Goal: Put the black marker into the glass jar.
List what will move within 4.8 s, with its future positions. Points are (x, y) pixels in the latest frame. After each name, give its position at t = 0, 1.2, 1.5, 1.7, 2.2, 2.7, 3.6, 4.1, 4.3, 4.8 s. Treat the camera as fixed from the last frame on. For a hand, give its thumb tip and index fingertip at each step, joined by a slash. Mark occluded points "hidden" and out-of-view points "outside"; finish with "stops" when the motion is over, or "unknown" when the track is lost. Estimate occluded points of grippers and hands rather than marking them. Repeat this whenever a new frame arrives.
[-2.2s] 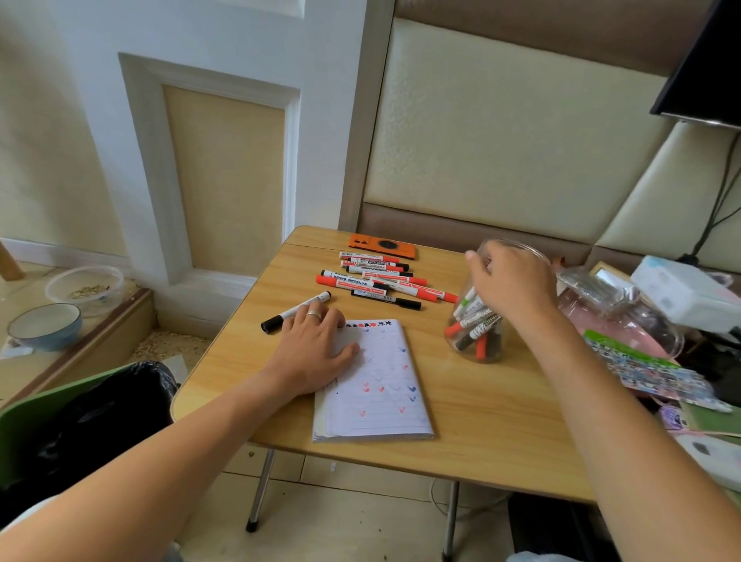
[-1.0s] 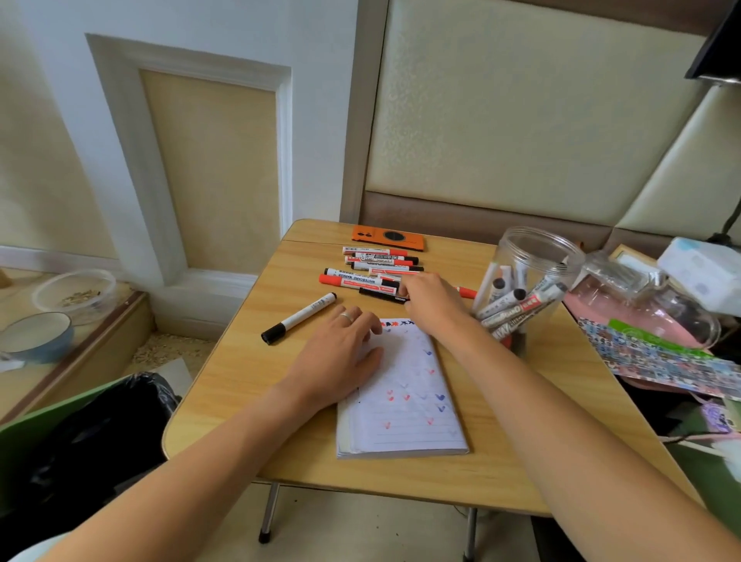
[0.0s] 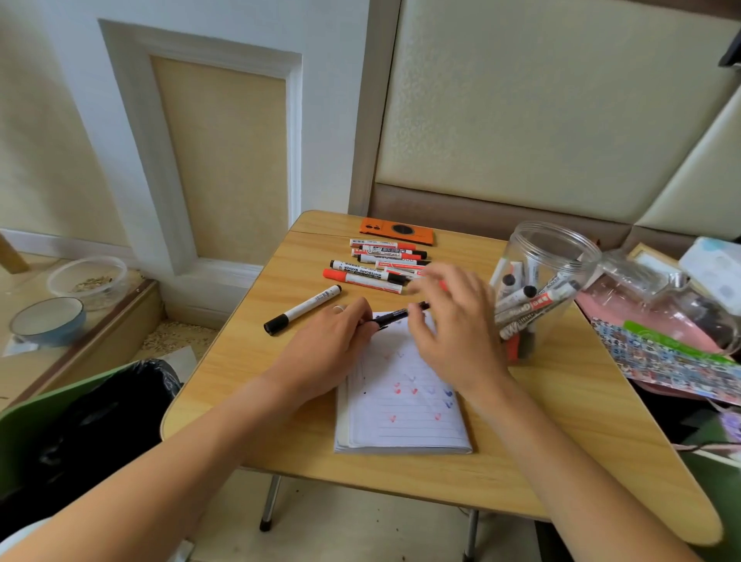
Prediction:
slim black marker: (397, 315) (380, 321) (382, 324) (381, 330) (395, 319) (398, 320) (418, 309) stops
black marker cap: (381, 321) (360, 313) (355, 291) (368, 296) (371, 310) stops
left hand: (374, 322)/(366, 329) (352, 297)/(360, 304) (352, 289)/(356, 281) (365, 297)/(370, 288) (357, 305)/(364, 293) (371, 353)/(359, 310) (362, 356)/(356, 308) (372, 368)/(361, 312) (373, 368)/(359, 312) (370, 368)/(355, 309)
right hand: (414, 303)/(413, 289) (374, 322)/(378, 320) (385, 330)/(381, 329) (387, 334)/(380, 331) (389, 324)/(388, 326) (403, 306)/(384, 286) (379, 319)/(385, 321) stops

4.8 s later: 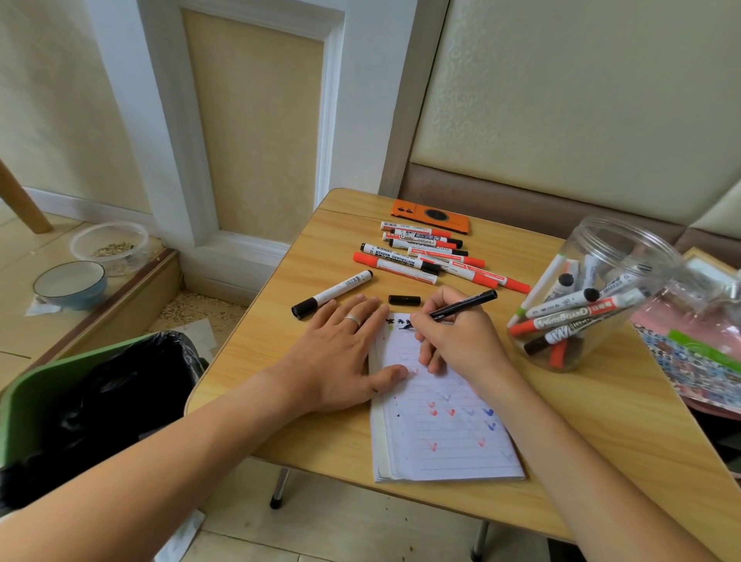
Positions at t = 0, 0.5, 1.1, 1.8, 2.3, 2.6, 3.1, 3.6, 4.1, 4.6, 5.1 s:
slim black marker: (459, 306) (457, 306) (457, 307) (456, 308) (467, 306) (468, 307) (471, 308) (463, 308) (425, 305) (413, 305) (411, 307)
black marker cap: (404, 300) (404, 300) (404, 300) (404, 300) (405, 300) (409, 303) (398, 305) (406, 310) (387, 310) (380, 305) (379, 307)
left hand: (406, 365)/(389, 298) (405, 364)/(389, 300) (405, 364)/(389, 300) (407, 363)/(390, 296) (393, 301)/(398, 281) (404, 296)/(407, 287) (380, 296)/(390, 295) (391, 304)/(401, 300) (402, 312)/(398, 306) (419, 315)/(416, 290) (405, 306)/(403, 304)
right hand: (414, 314)/(422, 316) (412, 313)/(420, 315) (412, 313)/(420, 316) (411, 316)/(418, 319) (425, 305)/(428, 314) (427, 305)/(431, 315) (429, 299)/(435, 310) (423, 302)/(429, 310) (465, 283)/(441, 295) (439, 292)/(430, 311) (429, 296)/(422, 313)

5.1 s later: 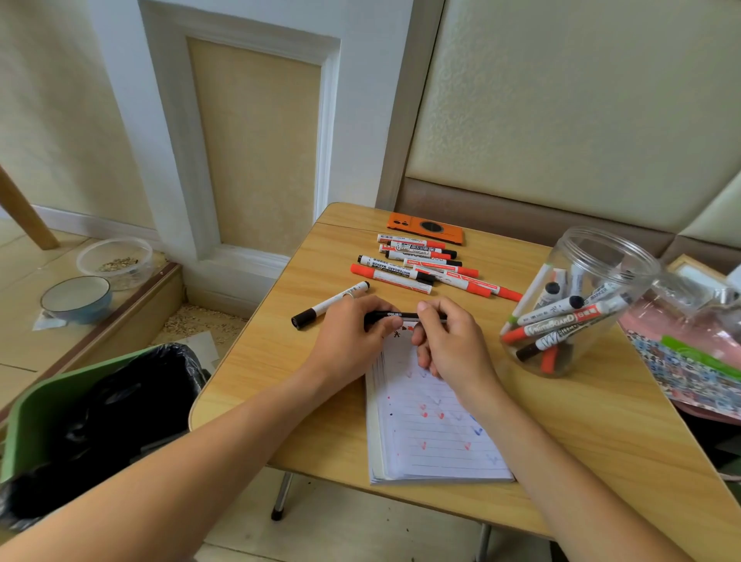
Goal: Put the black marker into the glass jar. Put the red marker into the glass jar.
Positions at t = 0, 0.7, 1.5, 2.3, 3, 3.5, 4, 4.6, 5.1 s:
slim black marker: (405, 316) (420, 316) (668, 214) hidden hidden hidden hidden hidden hidden
black marker cap: (375, 316) (389, 318) (608, 239) hidden hidden hidden hidden hidden hidden
red marker with white barrel: (391, 278) (391, 278) (391, 278) (391, 278) (391, 278) (399, 271) (417, 330) (413, 341) (404, 343)
red marker cap: (362, 270) (362, 270) (362, 270) (362, 270) (362, 270) (374, 264) (393, 324) (398, 337) (398, 341)
left hand: (400, 315)/(398, 313) (414, 356)/(393, 287) (409, 358)/(390, 326) (411, 356)/(393, 327) (408, 351)/(396, 317) (408, 353)/(394, 315) (407, 361)/(379, 303) (389, 328)/(394, 333) (390, 328)/(390, 339)
right hand: (423, 305)/(417, 321) (434, 304)/(431, 305) (719, 198)/(735, 166) (564, 242)/(575, 280) (421, 273)/(413, 271) (416, 275)/(408, 264) (417, 328)/(412, 321) (412, 340)/(414, 340) (398, 344)/(404, 342)

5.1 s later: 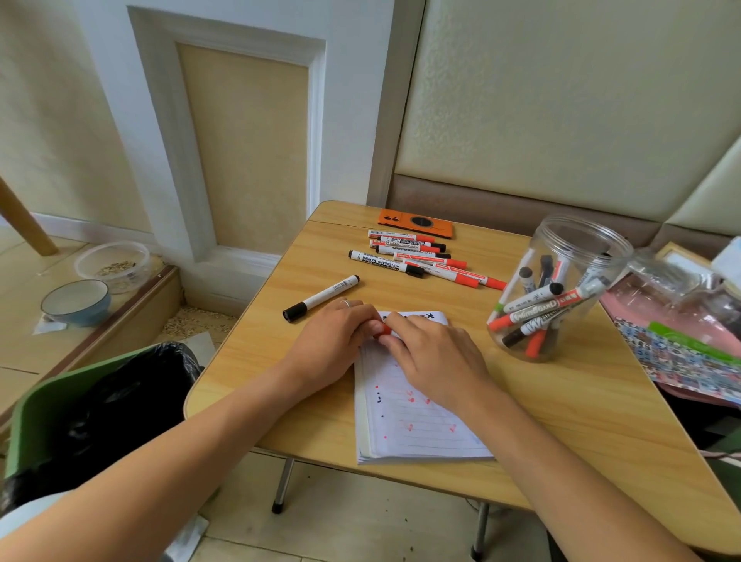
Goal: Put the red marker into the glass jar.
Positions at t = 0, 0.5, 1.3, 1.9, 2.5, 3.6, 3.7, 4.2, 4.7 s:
red marker cap: (384, 329) (385, 330) (385, 330) hidden hidden hidden hidden (374, 296) (383, 304)
left hand: (377, 318)/(378, 329) (375, 315)/(374, 328) (373, 316)/(380, 330) (385, 319)/(381, 335) (390, 313)/(373, 336) (383, 309)/(374, 328) (384, 308)/(376, 327) (371, 292)/(384, 292) (375, 292)/(387, 285)

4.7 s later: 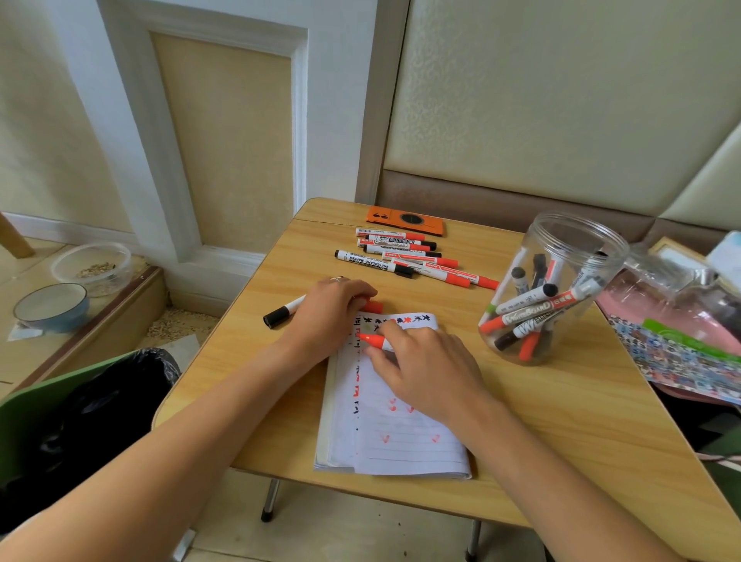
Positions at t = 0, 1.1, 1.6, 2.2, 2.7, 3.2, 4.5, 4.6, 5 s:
red marker with white barrel: (383, 343) (418, 294) (428, 308) (423, 311) (424, 309) stops
left hand: (362, 294)/(374, 286) (379, 377)/(367, 341) (375, 395)/(376, 343) (374, 393)/(384, 343) stops
right hand: (366, 342)/(378, 333) (409, 307)/(395, 283) (396, 305)/(392, 304) (393, 315)/(400, 322) (390, 306)/(393, 306) (391, 315)/(398, 319) stops

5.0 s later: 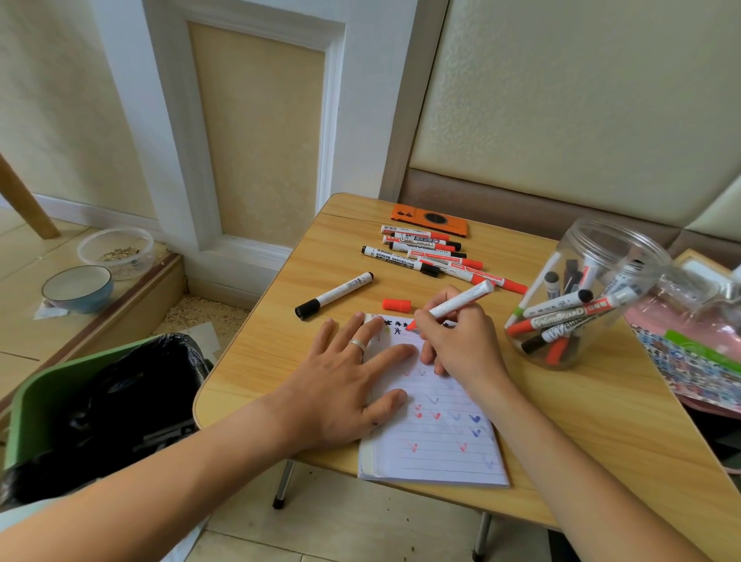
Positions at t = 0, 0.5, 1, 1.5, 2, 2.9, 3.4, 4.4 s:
red marker with white barrel: (454, 304) (451, 303) (457, 302) (449, 305) (463, 304) (417, 308) (401, 315) (398, 309)
red marker cap: (397, 305) (397, 305) (397, 305) (397, 305) (400, 309) (378, 310) (366, 316) (367, 311)
left hand: (404, 389)/(414, 340) (405, 388)/(414, 340) (406, 387)/(414, 340) (378, 320)/(389, 314) (401, 300)/(404, 298) (380, 311)/(391, 305) (398, 318)/(404, 312) (394, 306)/(389, 298)
right hand: (419, 311)/(425, 318) (416, 306)/(422, 315) (424, 310)/(428, 319) (417, 315)/(423, 323) (428, 299)/(433, 307) (442, 297)/(441, 299) (422, 300)/(422, 317) (429, 293)/(425, 295)

